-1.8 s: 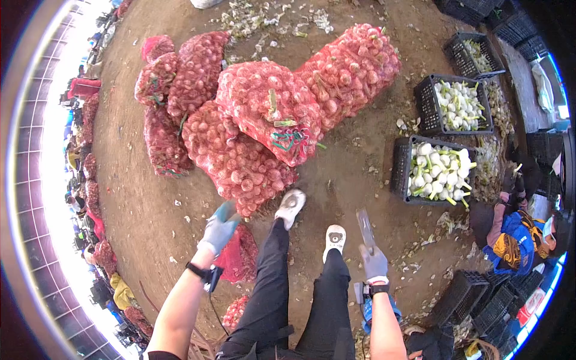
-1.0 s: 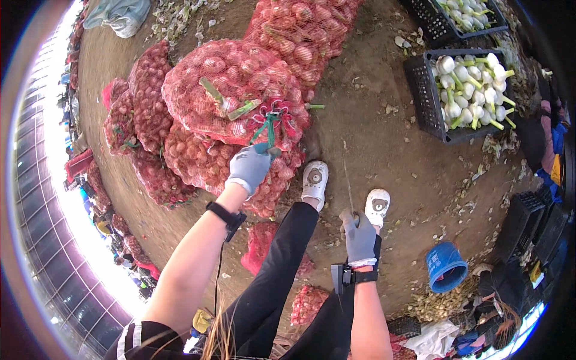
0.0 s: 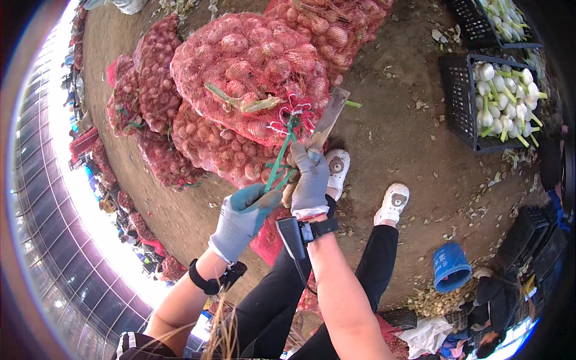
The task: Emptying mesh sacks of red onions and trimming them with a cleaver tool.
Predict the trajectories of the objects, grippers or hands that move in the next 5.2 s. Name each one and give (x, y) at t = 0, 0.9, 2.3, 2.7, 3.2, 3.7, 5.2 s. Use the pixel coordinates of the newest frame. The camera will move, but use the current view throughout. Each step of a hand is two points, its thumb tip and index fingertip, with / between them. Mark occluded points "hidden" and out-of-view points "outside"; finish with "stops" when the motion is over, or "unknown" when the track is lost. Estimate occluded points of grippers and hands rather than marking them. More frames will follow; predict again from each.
red mesh sack of bulbs with green drawstring: (248, 76) (237, 86) (223, 68) (224, 78) (256, 111) (402, 178) (298, 106)
metal cleaver: (326, 123) (358, 189) (304, 88) (239, 153) (244, 168) (405, 179) (373, 162)
left hand: (273, 195)/(270, 202) (235, 178)/(243, 189) (206, 205)/(199, 202) (165, 175)/(171, 185) (175, 242)/(177, 251) (425, 267)/(406, 270) (286, 169)/(288, 151)
right hand: (295, 145)/(298, 154) (308, 219)/(311, 226) (261, 137)/(267, 130) (246, 177)/(255, 166) (244, 207)/(255, 200) (381, 214)/(382, 209) (355, 174)/(352, 173)

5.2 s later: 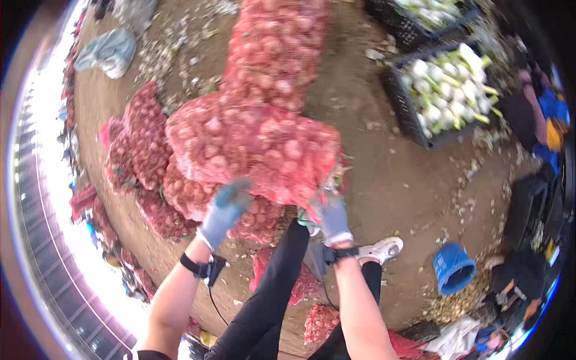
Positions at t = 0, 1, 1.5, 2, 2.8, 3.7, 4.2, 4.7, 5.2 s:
red mesh sack of bulbs with green drawstring: (255, 151) (247, 144) (243, 142) (238, 139) hidden hidden hidden hidden (219, 152)
metal cleaver: (328, 184) (347, 159) (347, 172) hidden hidden hidden hidden hidden hidden
left hand: (247, 202)/(249, 188) (168, 145)/(174, 143) (169, 138)/(178, 140) (179, 144)/(185, 140) (217, 220)/(215, 215) (293, 229)/(293, 218) unknown
right hand: (311, 198)/(312, 199) (342, 165)/(343, 165) (348, 186)/(346, 192) (332, 170)/(350, 163) (332, 202)/(339, 191) unknown

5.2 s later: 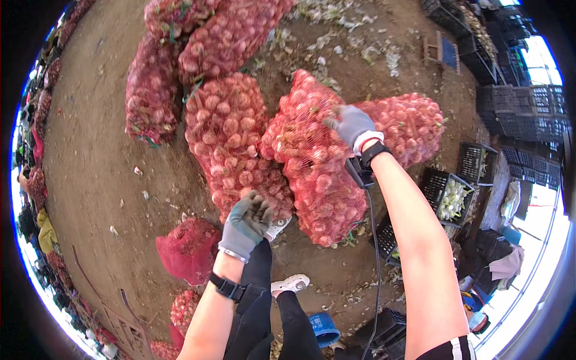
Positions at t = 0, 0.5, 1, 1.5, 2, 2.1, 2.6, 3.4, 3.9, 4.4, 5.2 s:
red mesh sack of bulbs with green drawstring: (315, 157) (314, 153) (313, 169) (313, 181) (316, 183) (319, 181) (322, 183) (303, 254) (280, 248) (285, 243) (346, 294)
left hand: (247, 199)/(254, 191) (222, 205)/(228, 200) (297, 191)/(279, 169) (326, 177)/(311, 156) (330, 188)/(319, 181) (339, 206)/(330, 199) (345, 257)/(340, 247) (276, 248)/(282, 251) (253, 283)/(260, 282) (268, 297)/(270, 293) outside
right hand: (329, 118)/(340, 112) (306, 87)/(325, 82) (333, 201)/(342, 190) (331, 216)/(332, 212) (351, 210)/(342, 206) (363, 211)/(340, 214) (338, 225)/(328, 224) (355, 312)/(350, 302) (345, 316)/(338, 312) (363, 314)/(358, 309) outside

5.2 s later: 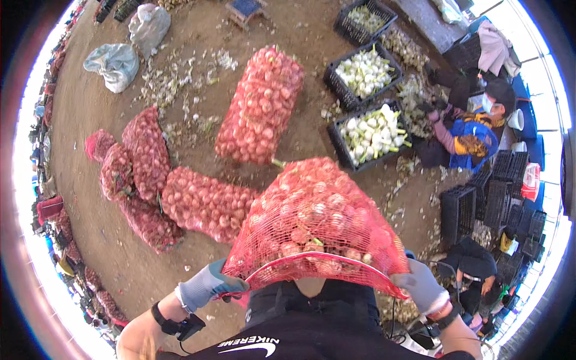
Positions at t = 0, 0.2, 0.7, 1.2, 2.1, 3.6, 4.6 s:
red mesh sack of bulbs with green drawstring: (315, 225) (308, 236) (308, 233) (350, 293) (310, 256) (318, 291) (306, 252)
left hand: (245, 285)/(247, 278) (247, 286)/(250, 276) (276, 268)/(274, 263) (271, 340)/(268, 321) (270, 285)/(269, 280) (263, 317)/(262, 306) (278, 286)/(270, 279)
right hand: (392, 278)/(389, 269) (377, 296)/(374, 285) (347, 287)/(347, 288) (391, 335)/(391, 323) (329, 308)/(329, 306) (356, 334)/(357, 330) (312, 289)/(314, 291)

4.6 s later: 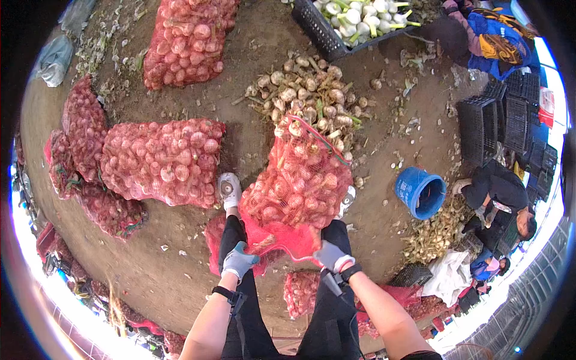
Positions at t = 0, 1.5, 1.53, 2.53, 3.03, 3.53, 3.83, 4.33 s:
red mesh sack of bulbs with green drawstring: (295, 193) (316, 287) (321, 291) (470, 295) (443, 247) (428, 241) (434, 246) (412, 221)
left hand: (260, 258)/(248, 246) (222, 310)/(222, 305) (227, 314)/(226, 309) outside (310, 317)/(297, 278) (300, 279)/(293, 251) (332, 260)/(323, 252) (356, 264)/(345, 253)
right hand: (315, 254)/(318, 254) (369, 343)/(369, 329) (376, 343)/(376, 328) (446, 331)/(443, 316) (461, 302)/(452, 281) (463, 282)/(458, 278) (469, 272)/(471, 269) (406, 306)/(422, 275)

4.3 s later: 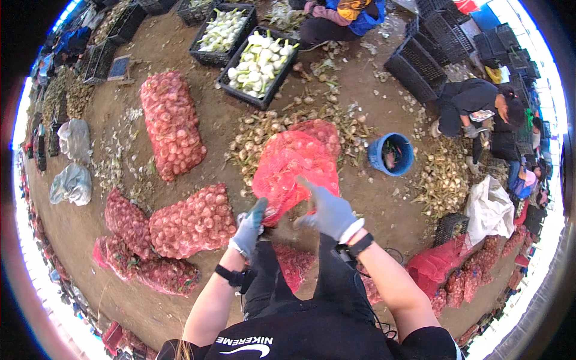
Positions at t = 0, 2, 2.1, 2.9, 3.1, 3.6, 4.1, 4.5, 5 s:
red mesh sack of bulbs with green drawstring: (295, 171) (296, 172) (308, 159) (308, 138) (307, 142) (301, 147) (328, 136) (309, 151) (414, 253)
left hand: (263, 201)/(270, 204) (298, 234)/(293, 232) (299, 231)/(291, 227) (201, 298)/(205, 298) (189, 302)/(193, 303) (198, 312)/(202, 312) (245, 339)/(249, 338) (261, 353)/(262, 352) (217, 343)/(220, 340)
right hand: (299, 213)/(305, 193) (292, 204)/(285, 218) (289, 200)/(287, 203) (339, 106)/(333, 112) (346, 104)/(342, 108) (352, 115)/(354, 122) (429, 84)/(411, 78) (360, 104)/(373, 74) unknown

